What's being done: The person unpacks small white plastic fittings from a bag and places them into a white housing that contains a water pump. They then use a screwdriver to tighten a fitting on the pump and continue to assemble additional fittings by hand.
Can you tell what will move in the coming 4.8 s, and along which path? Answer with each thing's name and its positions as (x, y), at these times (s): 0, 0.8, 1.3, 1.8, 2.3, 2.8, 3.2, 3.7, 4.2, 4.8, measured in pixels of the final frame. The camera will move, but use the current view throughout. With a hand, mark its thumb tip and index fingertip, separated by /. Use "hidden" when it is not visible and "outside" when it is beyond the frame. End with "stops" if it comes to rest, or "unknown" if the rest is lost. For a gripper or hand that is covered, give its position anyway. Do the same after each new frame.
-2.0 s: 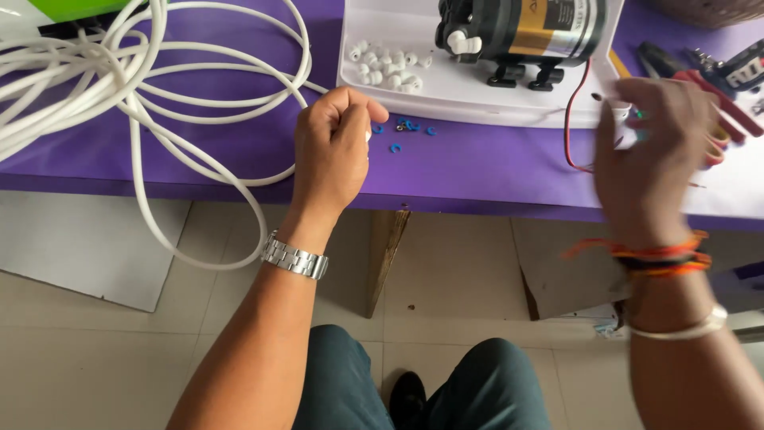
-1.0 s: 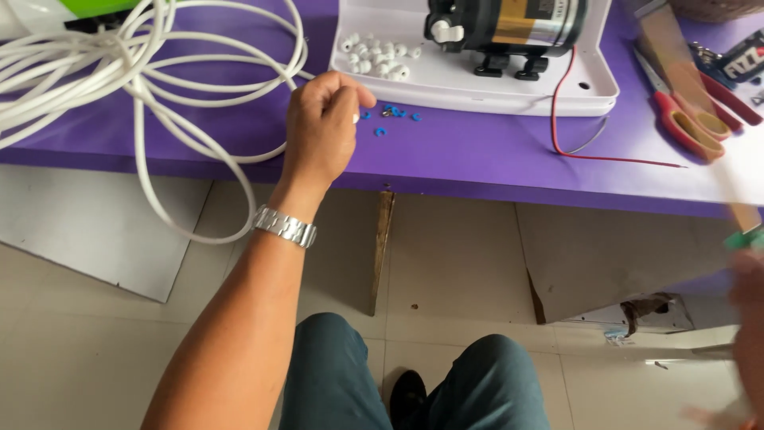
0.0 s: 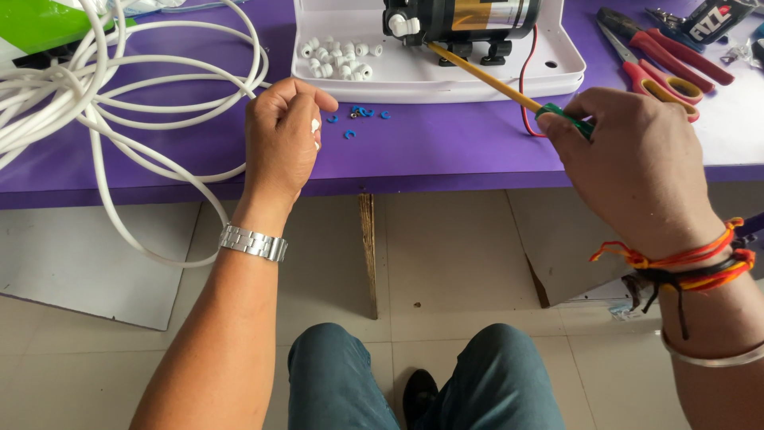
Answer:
yellow screwdriver with green handle: (519, 98) (518, 102) (514, 101) (493, 102) (492, 112) (512, 119) (530, 130) (529, 137) (519, 134) (584, 173)
small metal screw: hidden (394, 52) (379, 42) hidden hidden hidden (393, 81) (386, 83) (385, 76) hidden
left hand: (310, 98)/(332, 114) (310, 102)/(331, 118) (310, 101)/(331, 119) (310, 104)/(331, 119) (331, 69)/(342, 78) (369, 70)/(362, 60) (370, 79)/(369, 68) (377, 79)/(376, 79) (377, 77)/(376, 77) (385, 86)/(381, 85)
right hand: (542, 120)/(570, 130) (560, 126)/(579, 121) (554, 128)/(572, 125) (524, 127)/(539, 144) (526, 140)/(541, 145) (552, 149)/(561, 145) (580, 158)/(587, 152) (578, 166)/(584, 167) (562, 161)/(571, 159) (640, 212)/(647, 211)

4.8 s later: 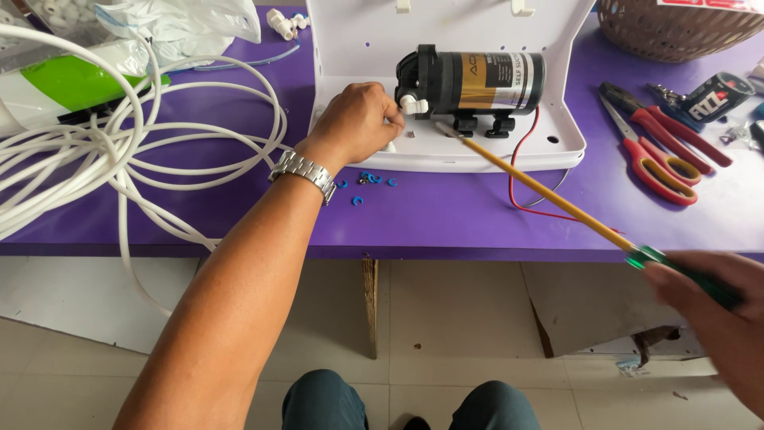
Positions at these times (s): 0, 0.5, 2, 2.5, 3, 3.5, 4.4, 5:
yellow screwdriver with green handle: (597, 226) (648, 157) (641, 167) stops
small white plastic valve fitting: hidden (374, 116) (359, 116) (357, 113) (356, 113) (353, 109) (332, 114) outside
left hand: (399, 126)/(395, 125) (394, 112)/(393, 113) (380, 112)/(384, 112) (378, 113)/(384, 109) (378, 110)/(384, 108) (377, 104)/(380, 106) (310, 64)/(336, 78) outside
right hand: (654, 272)/(661, 269) (691, 196)/(707, 206) (361, 168)/(421, 132) (385, 185)/(427, 157) (441, 144)/(439, 133) (436, 148)/(432, 147) (449, 133)/(455, 128) outside

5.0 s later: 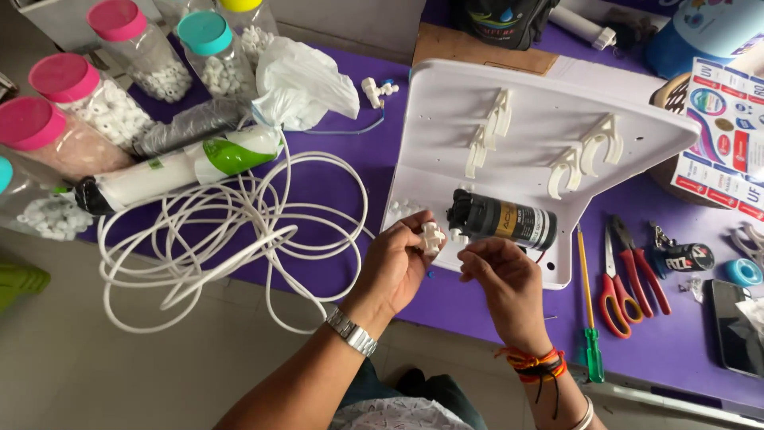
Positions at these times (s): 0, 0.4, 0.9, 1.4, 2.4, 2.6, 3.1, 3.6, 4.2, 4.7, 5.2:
small white plastic valve fitting: (431, 238) (441, 217) (437, 192) (432, 149) (427, 140) (430, 140) (447, 156) (473, 186) (478, 198) (478, 198) (477, 191)
white housing with black water pump: (516, 167) (516, 167) (516, 167) (516, 167) (516, 168) (515, 168) (512, 186) stops
left hand: (417, 234)/(429, 221) (429, 221)/(431, 202) (427, 200)/(438, 191) (439, 157)/(432, 140) (436, 146)/(424, 144) (438, 146)/(426, 146) (445, 159)/(437, 152) (466, 194)/(465, 190) (474, 205)/(470, 195) (472, 204)/(468, 195) (472, 203)/(467, 181)
right hand: (471, 259)/(469, 253) (454, 218)/(456, 213) (453, 194)/(452, 184) unknown

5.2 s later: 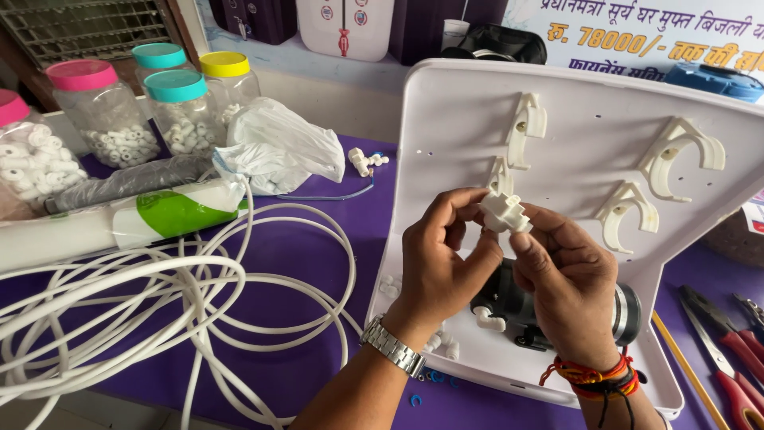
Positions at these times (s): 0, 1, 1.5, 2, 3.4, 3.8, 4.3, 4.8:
small white plastic valve fitting: (504, 214) (438, 176) (425, 153) (433, 158) (441, 158) (444, 159) (450, 179) (444, 178)
white housing with black water pump: (567, 227) (567, 227) (559, 218) (551, 209) (596, 233) (581, 256) (583, 290) (580, 283)
left hand: (499, 235)/(485, 194) (433, 184)/(438, 181) (421, 165)/(415, 169) (430, 167)/(424, 184) (439, 161)/(435, 180) (442, 162)/(443, 181) (449, 179)/(449, 195) (443, 179)/(441, 194)
right hand: (518, 236)/(515, 210) (607, 31)/(625, 42) unknown

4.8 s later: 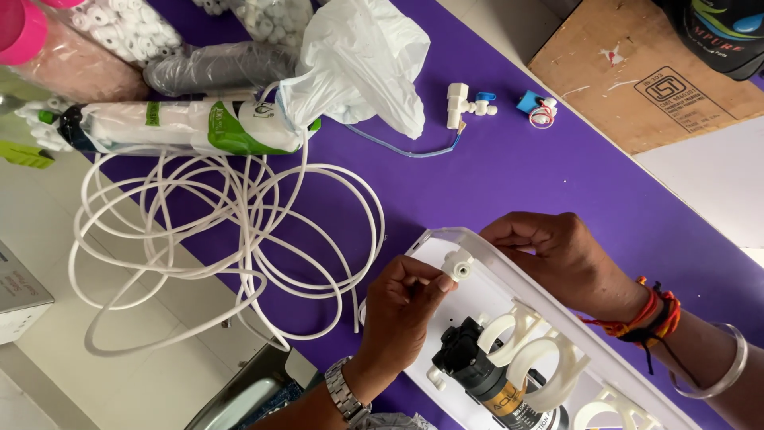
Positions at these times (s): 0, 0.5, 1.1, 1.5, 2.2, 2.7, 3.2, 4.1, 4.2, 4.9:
white housing with black water pump: (531, 356) (522, 352) (533, 353) (532, 356) (535, 354) (540, 370) (540, 371) (552, 372) (554, 372) (559, 380)
right hand: (490, 260)/(477, 248) (491, 270)/(480, 251) (496, 273)/(482, 249) (490, 271)/(475, 240) (492, 260)/(479, 246) (479, 251)/(465, 238) (476, 260)/(470, 237) (480, 252)/(466, 233) (483, 252)/(468, 235) (487, 257)/(468, 241)

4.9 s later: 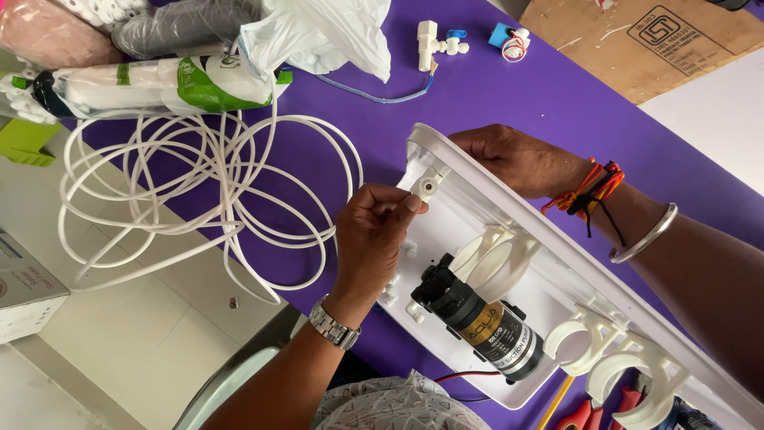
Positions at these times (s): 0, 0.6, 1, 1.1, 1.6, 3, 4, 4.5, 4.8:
small white plastic valve fitting: (427, 185) (420, 190) (411, 193) (408, 192) (403, 188) (409, 193) stops
left hand: (415, 199)/(412, 204) (374, 190)/(406, 204) (338, 184)/(399, 200) (335, 183)/(395, 200) (326, 182)/(388, 199) (399, 213)/(396, 210) (399, 207)/(396, 205) (390, 204)/(392, 206) (391, 207)/(396, 190)
right hand: (449, 171)/(433, 164) (503, 146)/(511, 144) (412, 340)/(413, 314) (400, 301)/(393, 272) (381, 247)/(371, 229) (443, 145)/(438, 145) (470, 177)/(462, 175) (475, 183)/(463, 182) (479, 187)/(464, 186)

